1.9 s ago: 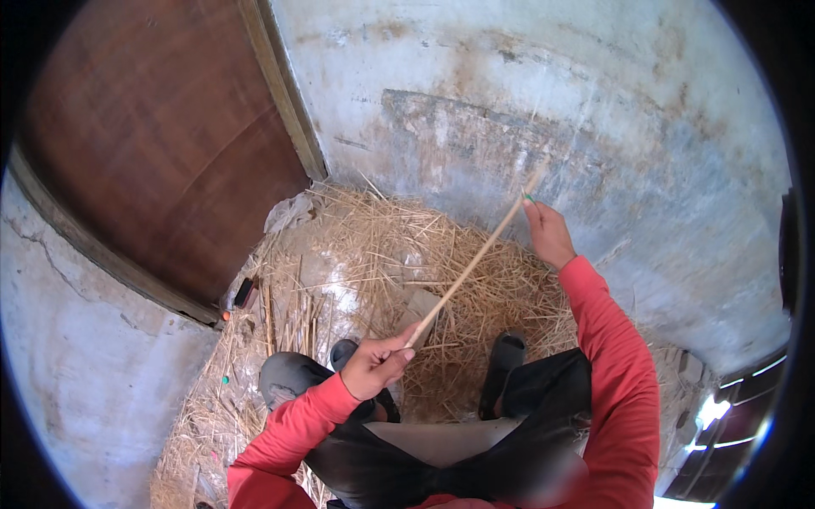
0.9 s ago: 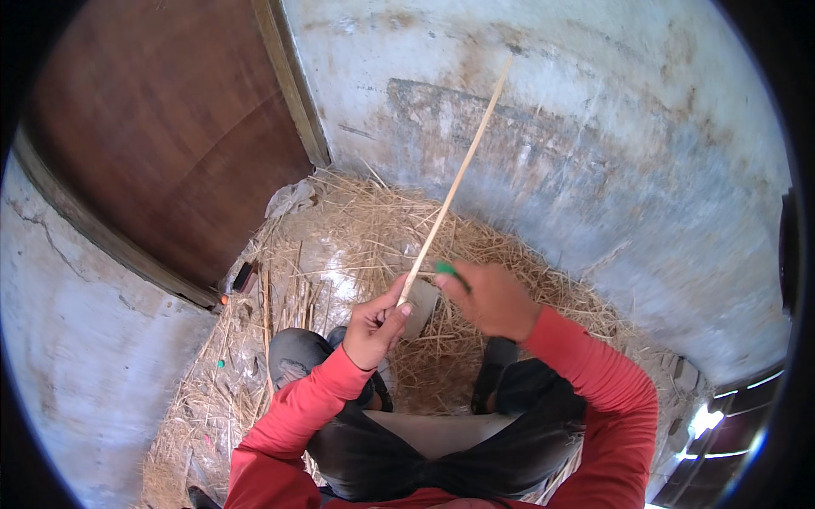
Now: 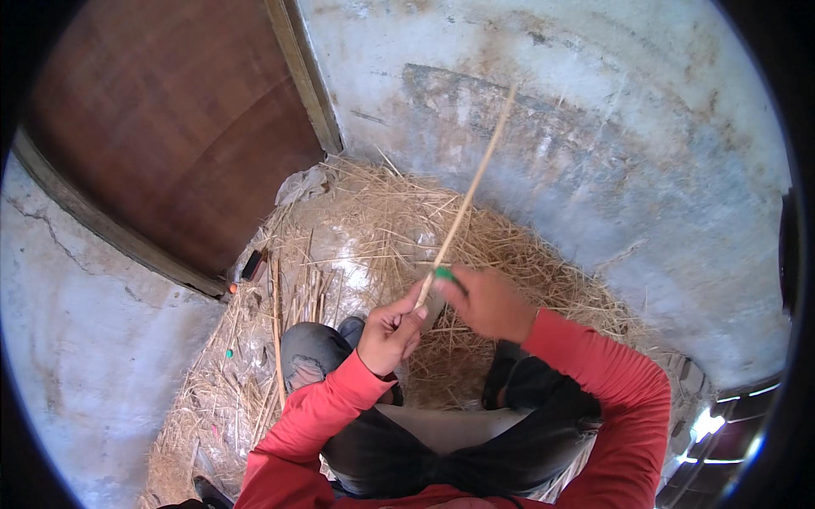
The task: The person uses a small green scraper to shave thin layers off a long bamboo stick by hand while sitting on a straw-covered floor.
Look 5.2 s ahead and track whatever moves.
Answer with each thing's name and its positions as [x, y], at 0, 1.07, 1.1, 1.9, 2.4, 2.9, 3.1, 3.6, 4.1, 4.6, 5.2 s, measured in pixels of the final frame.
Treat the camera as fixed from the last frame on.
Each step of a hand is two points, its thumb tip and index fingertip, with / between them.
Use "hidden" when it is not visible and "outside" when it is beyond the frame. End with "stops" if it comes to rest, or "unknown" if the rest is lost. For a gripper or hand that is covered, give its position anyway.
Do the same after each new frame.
long thin bamboo stick: [466, 204] [498, 236] [490, 229] [482, 209] [511, 259] [490, 202] [500, 211] [468, 198] [466, 202] [493, 256] [523, 238]
small green scraper knife: [447, 275] hidden hidden [480, 236] [515, 224] [549, 214] [510, 222] [465, 264] [456, 264] [540, 242] [614, 221]
left hand: [422, 312]/[426, 281] [410, 352]/[418, 318] [411, 345]/[417, 311] [435, 312]/[438, 286] [433, 358]/[446, 332] [434, 319]/[445, 292] [442, 322]/[452, 295] [431, 303]/[435, 277] [427, 308]/[430, 282] [433, 343]/[437, 318] [423, 350]/[439, 325]
right hand: [443, 284]/[449, 277] [627, 206]/[617, 222] [620, 205]/[611, 221] [468, 253]/[479, 261] [581, 192]/[580, 200] [529, 211]/[523, 218] [485, 228]/[485, 238] [445, 283]/[458, 275] [444, 279]/[457, 277] [543, 195]/[540, 200] [628, 176]/[605, 186]

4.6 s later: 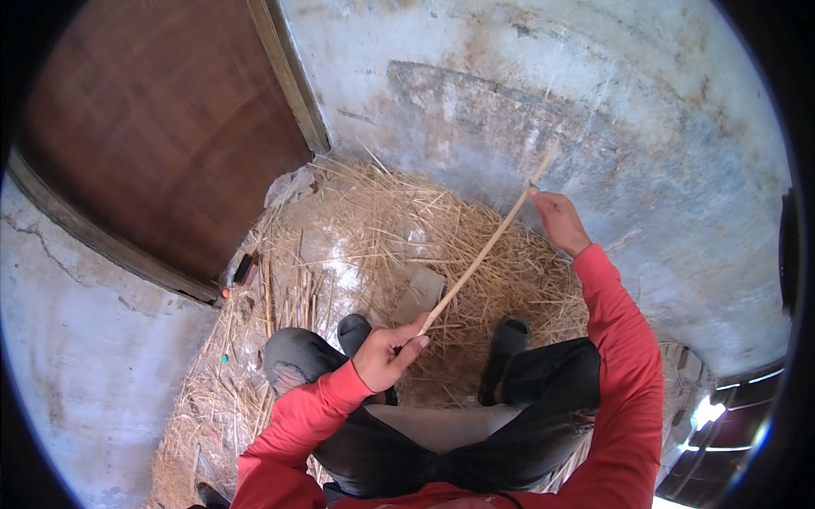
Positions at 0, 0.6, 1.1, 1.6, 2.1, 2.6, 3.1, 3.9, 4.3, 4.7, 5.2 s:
long thin bamboo stick: [484, 252] [513, 233] [494, 209] [487, 197] [456, 199] [454, 203] [467, 199] [455, 203] [447, 205] [485, 273] [471, 253]
small green scraper knife: [531, 237] [608, 214] [535, 198] [506, 214] [440, 278] [431, 283] [436, 275] [443, 262] [432, 267] hidden hidden
left hand: [425, 343]/[428, 316] [414, 350]/[430, 323] [410, 324]/[437, 312] [432, 312]/[439, 283] [414, 302]/[424, 276] [410, 309]/[423, 288] [411, 367]/[430, 348] [407, 305]/[419, 276] [400, 307]/[414, 278] [415, 350]/[434, 324] [399, 347]/[422, 322]
right hand: [535, 189]/[532, 194] [621, 168]/[598, 178] [501, 192]/[499, 205] [465, 222]/[482, 238] [432, 290]/[455, 293] [431, 284]/[443, 282] [601, 187]/[596, 210] [443, 266]/[458, 269] [436, 274]/[443, 266] [557, 178]/[556, 190] [594, 188]/[592, 195]

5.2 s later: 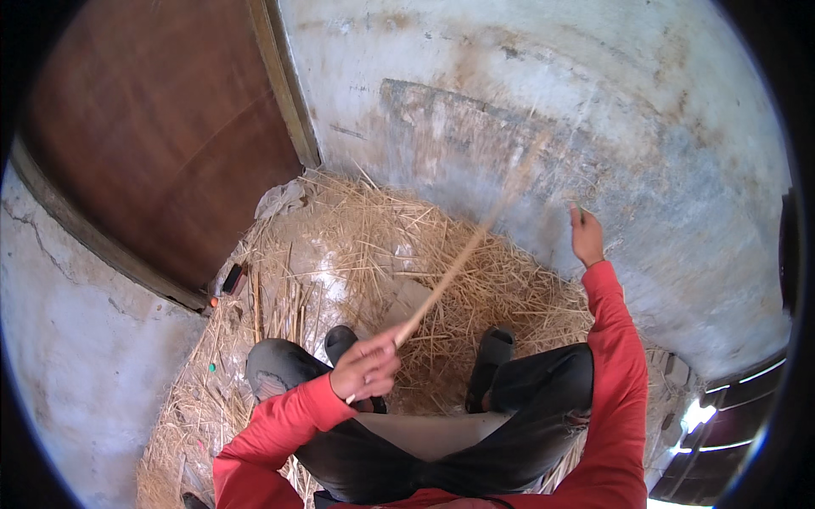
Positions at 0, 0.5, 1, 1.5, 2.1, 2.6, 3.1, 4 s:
long thin bamboo stick: [458, 262] [427, 227] [404, 217] [395, 218] [430, 226] [436, 214] [451, 246] [499, 293]
small green scraper knife: hidden hidden [445, 286] [434, 305] [462, 268] [447, 275] [473, 213] hidden
left hand: [391, 351]/[412, 328] [382, 315]/[402, 288] [402, 304]/[411, 290] [396, 295]/[401, 307] [399, 301]/[406, 301] [397, 297]/[411, 287] [402, 320]/[420, 309] [414, 362]/[436, 353]
right hand: [575, 202]/[573, 209] [495, 278]/[507, 267] [442, 298]/[446, 282] [435, 318]/[440, 302] [451, 278]/[462, 273] [441, 286]/[447, 286] [467, 233]/[465, 239] [573, 198]/[565, 214]

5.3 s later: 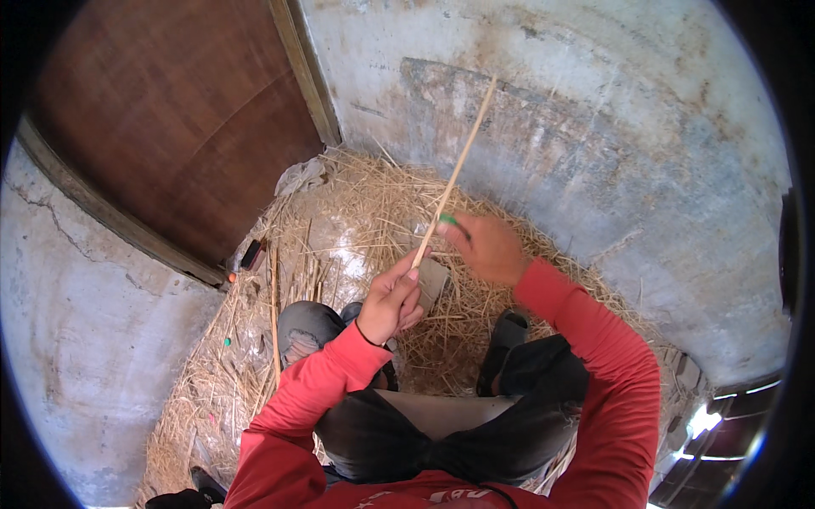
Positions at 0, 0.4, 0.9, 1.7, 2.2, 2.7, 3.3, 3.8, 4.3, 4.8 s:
long thin bamboo stick: [447, 192] [495, 247] [512, 318] [485, 416] [487, 392] [483, 390] [488, 392] [515, 388] [540, 379] [553, 380]
small green scraper knife: [450, 220] [549, 267] [640, 317] [562, 404] [576, 405] [587, 393] [583, 369] [559, 371] [533, 391] [506, 411]
left hand: [416, 273]/[430, 252] [413, 338]/[434, 317] [380, 415]/[403, 396] [354, 436]/[360, 424] [343, 427]/[345, 417] [341, 426]/[341, 416] [353, 434]/[357, 433] [399, 437]/[398, 441] [451, 423]/[447, 427] [456, 427]/[454, 445]
right hand: [446, 226]/[456, 231] [579, 165]/[578, 167] [647, 302]/[630, 301] [556, 397]/[551, 401] [570, 404]/[572, 398] [586, 399]/[572, 404] [571, 379]/[561, 385] [550, 381]/[541, 390] [510, 400]/[508, 408] [513, 406]/[500, 418]

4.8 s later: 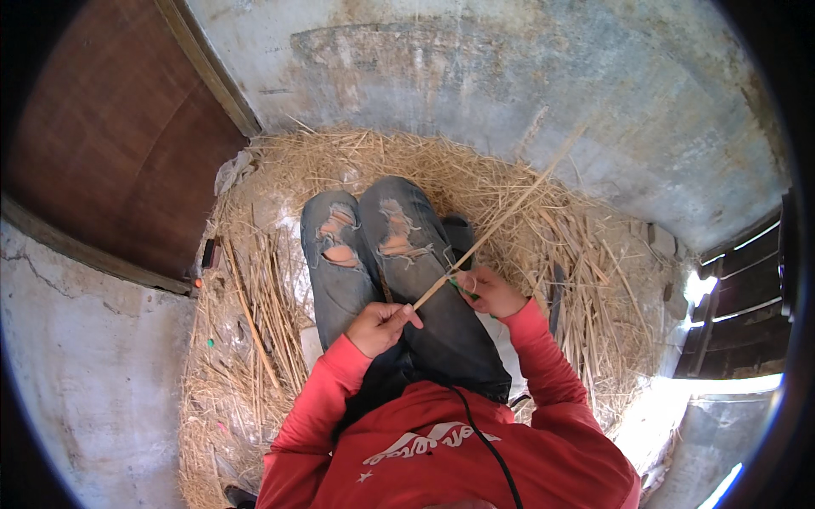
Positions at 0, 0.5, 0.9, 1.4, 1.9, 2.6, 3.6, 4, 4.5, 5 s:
long thin bamboo stick: [488, 234] [477, 181] [402, 170] [333, 145] [230, 184] [352, 132] [305, 270] [339, 230] [365, 194] [200, 228]
small green scraper knife: [457, 282] [459, 241] [408, 277] [428, 312] [586, 236] [428, 221] [553, 182] [525, 189] [418, 212] [415, 219]
left hand: [410, 307]/[418, 330] [400, 290]/[402, 289] [366, 254]/[371, 251] [323, 237]/[342, 245] [265, 242]/[290, 242] [390, 272]/[387, 249] [316, 271]/[320, 258] [330, 269]/[330, 253] [382, 223]/[380, 225] [228, 231]/[213, 232]
right hand: [460, 273]/[457, 295] [432, 249]/[438, 238] [397, 269]/[401, 268] [397, 308]/[425, 315] [614, 211]/[598, 193] [396, 230]/[395, 220] [511, 187]/[514, 164] [519, 204]/[527, 190] [419, 224]/[420, 198] [419, 231]/[416, 201]

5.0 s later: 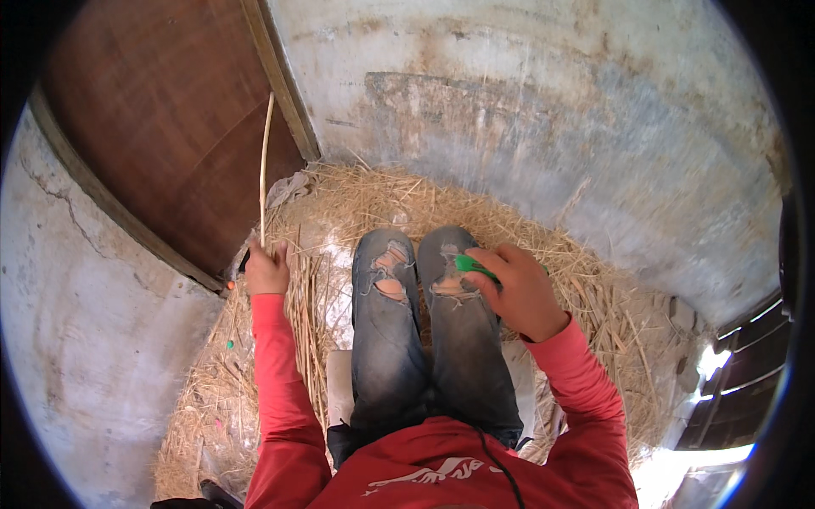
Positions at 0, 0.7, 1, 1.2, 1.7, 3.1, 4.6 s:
long thin bamboo stick: [262, 232] [437, 330] [440, 337] [431, 338] [436, 338] [426, 341] [411, 352]
small green scraper knife: [472, 266] [494, 304] [491, 312] [539, 276] [504, 288] [492, 295] hidden
left hand: [290, 242]/[273, 239] [439, 332]/[440, 322] [442, 338]/[445, 331] [437, 340]/[439, 334] [442, 339]/[442, 331] [429, 341]/[429, 338] [410, 353]/[412, 348]
right hand: [474, 277]/[476, 251] [490, 309]/[505, 322] [489, 316]/[502, 327] [529, 283]/[534, 297] [507, 292]/[517, 305] [487, 300]/[503, 308] [545, 265]/[548, 279]

